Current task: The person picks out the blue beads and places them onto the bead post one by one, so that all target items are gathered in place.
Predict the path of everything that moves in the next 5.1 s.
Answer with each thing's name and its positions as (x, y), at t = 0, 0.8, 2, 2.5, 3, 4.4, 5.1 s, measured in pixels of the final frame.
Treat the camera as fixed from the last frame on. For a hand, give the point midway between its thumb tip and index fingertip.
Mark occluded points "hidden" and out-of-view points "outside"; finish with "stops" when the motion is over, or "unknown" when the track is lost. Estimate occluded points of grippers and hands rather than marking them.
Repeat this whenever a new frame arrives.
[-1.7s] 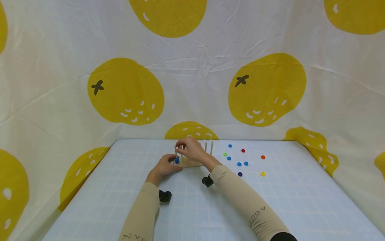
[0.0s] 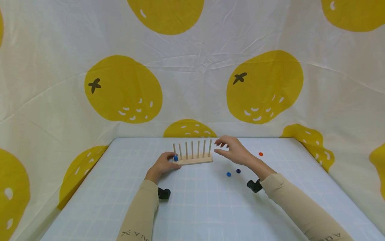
blue ring bead: (244, 161) (244, 161) (244, 161) (244, 162) (242, 156) (221, 151) (211, 149)
right hand: (215, 149) (240, 153) (245, 163) (245, 164) (242, 158) (220, 153) (210, 151)

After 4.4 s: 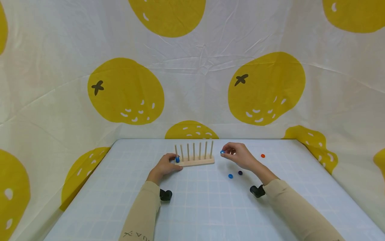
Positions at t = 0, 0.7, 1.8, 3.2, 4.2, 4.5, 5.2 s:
blue ring bead: (222, 152) (212, 150) (196, 146) (175, 144) (175, 148) (176, 148) (177, 157)
right hand: (221, 155) (211, 152) (194, 149) (173, 147) (174, 149) (174, 149) (189, 145)

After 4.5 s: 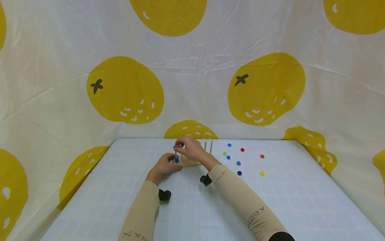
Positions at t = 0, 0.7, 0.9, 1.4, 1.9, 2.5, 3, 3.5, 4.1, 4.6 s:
blue ring bead: (175, 147) (176, 157) stops
blue ring bead: (238, 163) (238, 163) (238, 163) (238, 163) (238, 163) (238, 163) (238, 163) (238, 164) (229, 158) (218, 154)
right hand: (173, 149) (188, 145) (196, 146) (217, 150) (234, 156) (240, 164) (239, 166) (239, 166) (230, 161) (217, 157)

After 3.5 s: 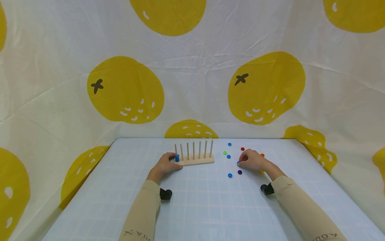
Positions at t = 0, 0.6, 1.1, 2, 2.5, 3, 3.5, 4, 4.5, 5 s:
blue ring bead: (238, 163) (229, 157) (218, 153) (198, 147) (189, 145) (182, 142) (178, 142) (175, 143) (175, 145) (175, 147)
right hand: (239, 165) (230, 160) (217, 156) (197, 151) (188, 148) (180, 144) (175, 144) (173, 146) stops

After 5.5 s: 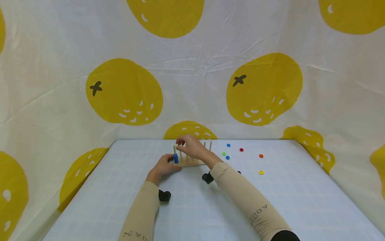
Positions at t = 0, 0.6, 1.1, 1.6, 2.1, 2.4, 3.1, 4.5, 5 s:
blue ring bead: (227, 158) (227, 158) (227, 158) (227, 158) (227, 158) (227, 158) (228, 159) (221, 152) (213, 151)
right hand: (175, 147) (193, 144) (213, 147) (226, 151) (229, 158) (229, 159) (228, 161) (221, 155) (212, 153)

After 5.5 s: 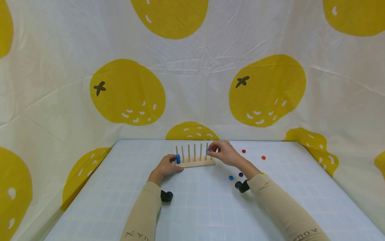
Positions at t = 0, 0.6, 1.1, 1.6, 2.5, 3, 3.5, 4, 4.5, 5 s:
blue ring bead: (208, 151) (199, 149) (186, 147) (179, 144) (176, 147) (176, 148) (177, 154) stops
right hand: (207, 154) (197, 153) (185, 150) (178, 147) (174, 149) (175, 150) (177, 149) (191, 145) (213, 153) (228, 167)

